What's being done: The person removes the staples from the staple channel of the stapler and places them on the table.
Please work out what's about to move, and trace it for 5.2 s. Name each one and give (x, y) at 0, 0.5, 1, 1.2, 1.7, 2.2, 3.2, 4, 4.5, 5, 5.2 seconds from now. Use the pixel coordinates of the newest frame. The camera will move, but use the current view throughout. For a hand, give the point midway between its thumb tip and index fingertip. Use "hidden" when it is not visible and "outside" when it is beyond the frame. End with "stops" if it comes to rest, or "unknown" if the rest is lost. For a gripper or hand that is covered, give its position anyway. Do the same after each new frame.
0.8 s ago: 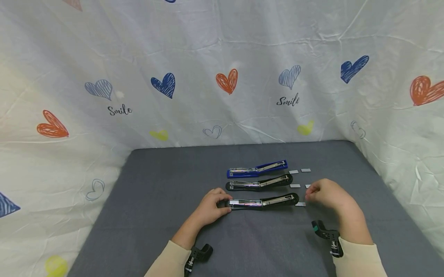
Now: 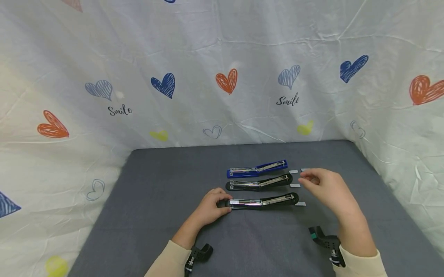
silver strip of staples: (234, 202) (234, 202) (234, 202) (234, 202) (234, 202) (234, 202) (234, 202) (234, 201) (238, 194) (255, 188) (263, 184)
right hand: (297, 179) (280, 180) (259, 189) (251, 194) (238, 207) (237, 206) (234, 202) (233, 200) (240, 195) (258, 190) (265, 185)

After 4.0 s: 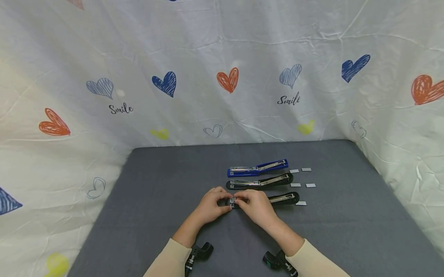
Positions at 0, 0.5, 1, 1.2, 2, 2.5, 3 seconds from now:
silver strip of staples: (234, 200) (238, 193) (256, 187) (264, 183) (298, 180) (311, 193) (315, 201)
right hand: (233, 199) (241, 194) (258, 189) (266, 185) (300, 181) (313, 193) (318, 202)

